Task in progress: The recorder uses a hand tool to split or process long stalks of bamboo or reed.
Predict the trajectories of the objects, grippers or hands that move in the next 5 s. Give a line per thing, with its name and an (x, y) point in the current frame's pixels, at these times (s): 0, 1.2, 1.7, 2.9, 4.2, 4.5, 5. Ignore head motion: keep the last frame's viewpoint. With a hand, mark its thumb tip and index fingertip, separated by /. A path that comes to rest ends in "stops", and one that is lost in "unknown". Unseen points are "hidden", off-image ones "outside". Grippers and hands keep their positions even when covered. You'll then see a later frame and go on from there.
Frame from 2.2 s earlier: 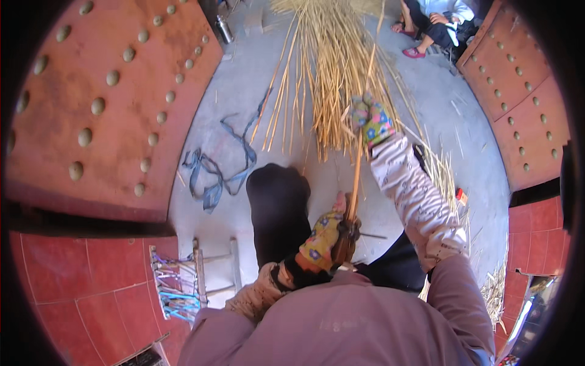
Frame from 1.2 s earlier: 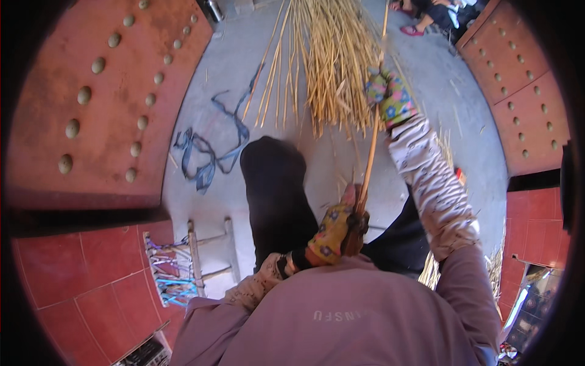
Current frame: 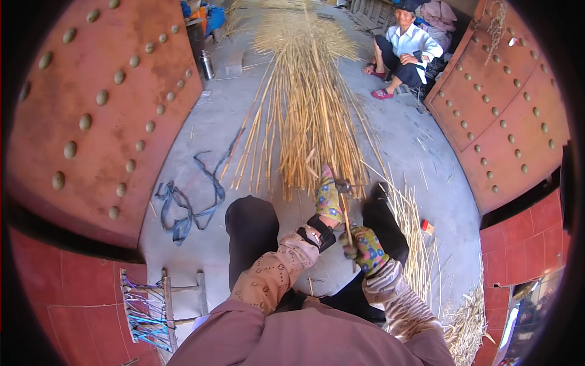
wooden reed splitting tool: (341, 188) (328, 191) (320, 183) (300, 143) (277, 174) (296, 185) (332, 244)
long reed stalk: (333, 156) (323, 178) (333, 211) hidden hidden hidden hidden
long reed stalk: hidden hidden hidden hidden (318, 132) (327, 122) (337, 122)
left hand: (321, 165)/(336, 180) (320, 175)/(335, 185) (307, 169)/(320, 174) (285, 131)/(300, 133) (254, 155)/(276, 168) (286, 163)/(295, 175) (326, 216)/(342, 230)
right hand: (346, 225)/(338, 229) (382, 302)/(371, 304) (376, 315)/(369, 322) (403, 322)/(397, 317) (321, 185)/(317, 182) (334, 211)/(325, 211) (363, 268)/(337, 255)

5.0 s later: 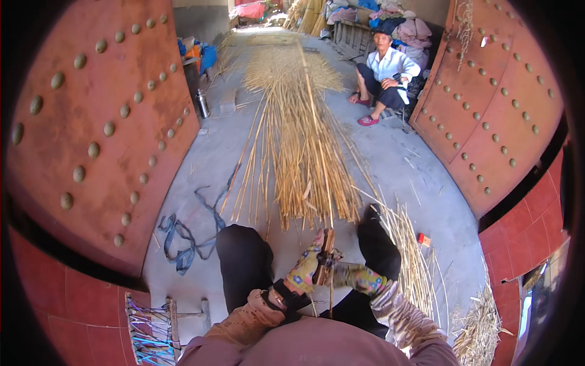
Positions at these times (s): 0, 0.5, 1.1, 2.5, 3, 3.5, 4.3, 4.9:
wooden reed splitting tool: (325, 258) (322, 270) (319, 284) (296, 200) (301, 193) (314, 201) stops
long reed stalk: (320, 151) (379, 162) (368, 164) (269, 153) (282, 156) (289, 146) (291, 144) (293, 150)
left hand: (317, 233)/(333, 245) (316, 252)/(331, 262) (317, 258)/(328, 267) (280, 186)/(294, 195) (288, 179)/(301, 181) (297, 184)/(316, 197) (302, 175)/(318, 185) (300, 182)/(314, 190)
right hand: (357, 277)/(332, 270) (383, 153)/(374, 145) (375, 137)/(365, 131) (354, 305)/(345, 303) (374, 284)/(371, 299) (381, 285)/(382, 301) (382, 276)/(379, 292) (382, 283)/(377, 299)

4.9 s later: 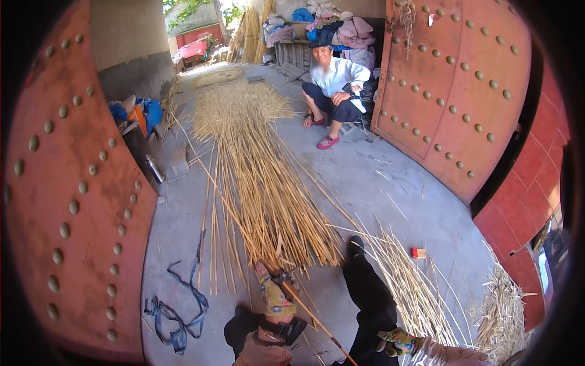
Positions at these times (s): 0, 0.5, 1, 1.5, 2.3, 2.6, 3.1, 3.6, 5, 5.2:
wooden reed splitting tool: (282, 278) (282, 280) (286, 282) (290, 281) (285, 280) (269, 274) (283, 269) (328, 298) (254, 272) (266, 279)
long reed stalk: (242, 231) (240, 236) (244, 231) (252, 234) (243, 226) (223, 238) (244, 245) (337, 311) hidden hidden
left hand: (260, 267)/(279, 269) (258, 267)/(276, 268) (264, 271)/(285, 275) (266, 274)/(288, 277) (260, 270)/(285, 275) (247, 269)/(268, 271) (254, 265)/(277, 263) (296, 285)/(313, 286) (231, 265)/(245, 263) (241, 273)/(257, 272)
right hand: (382, 331)/(381, 347) (383, 330)/(381, 347) (382, 331)/(383, 348) (381, 330)/(381, 347) (382, 332)/(382, 346) (380, 317)/(377, 322) (354, 325)/(352, 330) (357, 341)/(348, 340) (398, 274)/(394, 267) (357, 260)/(351, 256)

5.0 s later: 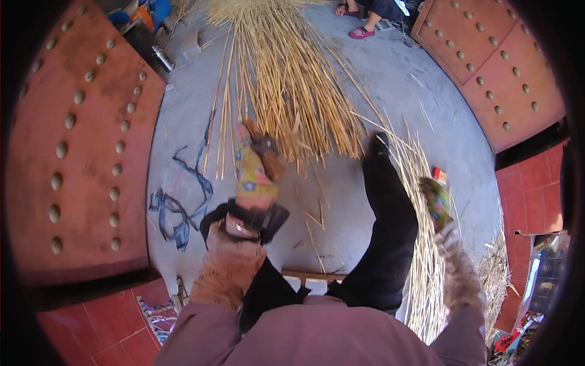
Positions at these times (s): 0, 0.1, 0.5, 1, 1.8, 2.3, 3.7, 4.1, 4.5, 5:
wooden reed splitting tool: (265, 150) (278, 160) (268, 170) (296, 177) (303, 269) (304, 256) (341, 192) (346, 200) (345, 195) (376, 198)
long reed stalk: hidden hidden (320, 94) (315, 80) (287, 152) (293, 165) (318, 125) (330, 132) (327, 143) (358, 157)
left hand: (238, 140)/(255, 139) (248, 150)/(268, 150) (244, 147)/(270, 163) (268, 151)/(290, 167) (287, 242)/(308, 255) (292, 249)/(306, 247) (326, 170)/(341, 185) (332, 171)/(347, 192) (333, 175)/(346, 192) (349, 182)/(361, 196)
right hand: (422, 191)/(419, 182) (382, 160)/(376, 155) (340, 161)/(343, 161) (342, 153)/(336, 153) (298, 149)/(286, 156) (305, 174)/(295, 180) (380, 24)/outside (480, 49)/(473, 48) (371, 228)/(356, 239) (383, 285)/(378, 294)

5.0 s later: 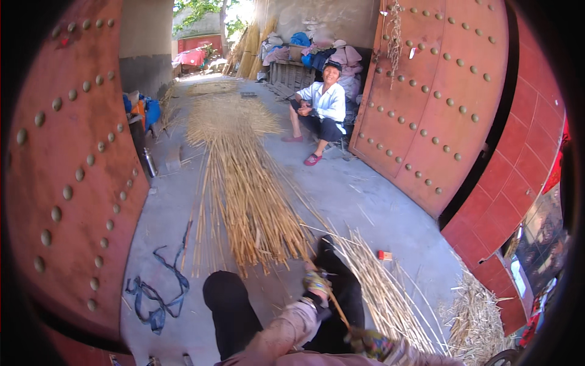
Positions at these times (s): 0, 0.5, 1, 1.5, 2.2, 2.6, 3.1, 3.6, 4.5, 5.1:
wooden reed splitting tool: (321, 275) (318, 287) (321, 290) (304, 281) (286, 272) (269, 265) (280, 274) (313, 282) (203, 227) (230, 252)
long reed stalk: (300, 245) (300, 264) (307, 273) (306, 291) (303, 292) (286, 289) (295, 290) (319, 294) hidden hidden
left hand: (297, 267)/(309, 276) (301, 275)/(312, 284) (307, 277)/(319, 287) (291, 270)/(301, 279) (271, 263)/(284, 269) (256, 255)/(268, 262) (270, 261)/(281, 269) (300, 266)/(311, 275) (184, 221)/(199, 224) (213, 237)/(230, 247)
right hand: (343, 329)/(341, 337) (333, 312)/(330, 320) (355, 336)/(355, 344) (358, 351)/(354, 360) (358, 341)/(348, 350) (341, 345)/(334, 355) (340, 334)/(328, 344) (338, 318)/(327, 318) (403, 332)/(398, 331) (293, 271)/(292, 270)

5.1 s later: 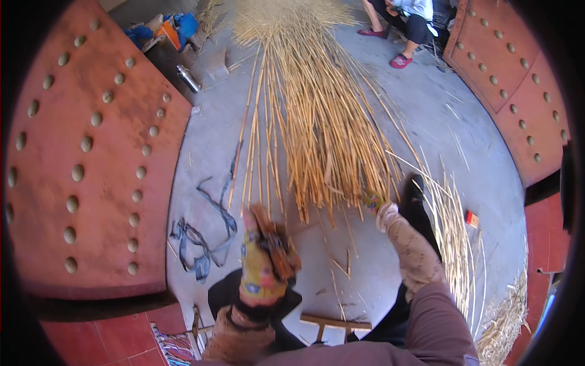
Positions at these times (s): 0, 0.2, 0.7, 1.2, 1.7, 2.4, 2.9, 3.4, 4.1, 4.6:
wooden reed splitting tool: (273, 243) (274, 245) (283, 248) (334, 299) (323, 332) (315, 323) (335, 315) (386, 302) (403, 260) (400, 278)
long reed stalk: hidden (329, 138) (333, 127) (324, 163) (334, 191) (306, 225) (339, 193) (415, 217) (397, 236) (388, 264)
left hand: (246, 217)/(275, 233) (244, 219)/(274, 242) (257, 220)/(284, 237) (325, 277)/(343, 290) (305, 309)/(327, 323) (302, 303)/(319, 318) (323, 291)/(337, 308) (386, 278)/(388, 296) (388, 238)/(396, 256) (381, 259)/(396, 272)
right hand: (371, 210)/(370, 206) (357, 214)/(358, 211) (367, 205)/(364, 199) (341, 264)/(331, 255) (336, 185)/(318, 193) (316, 244)/(300, 256) (338, 200)/(330, 210) (438, 221)/(422, 217) (405, 325)/(398, 330) (415, 343)/(400, 339)

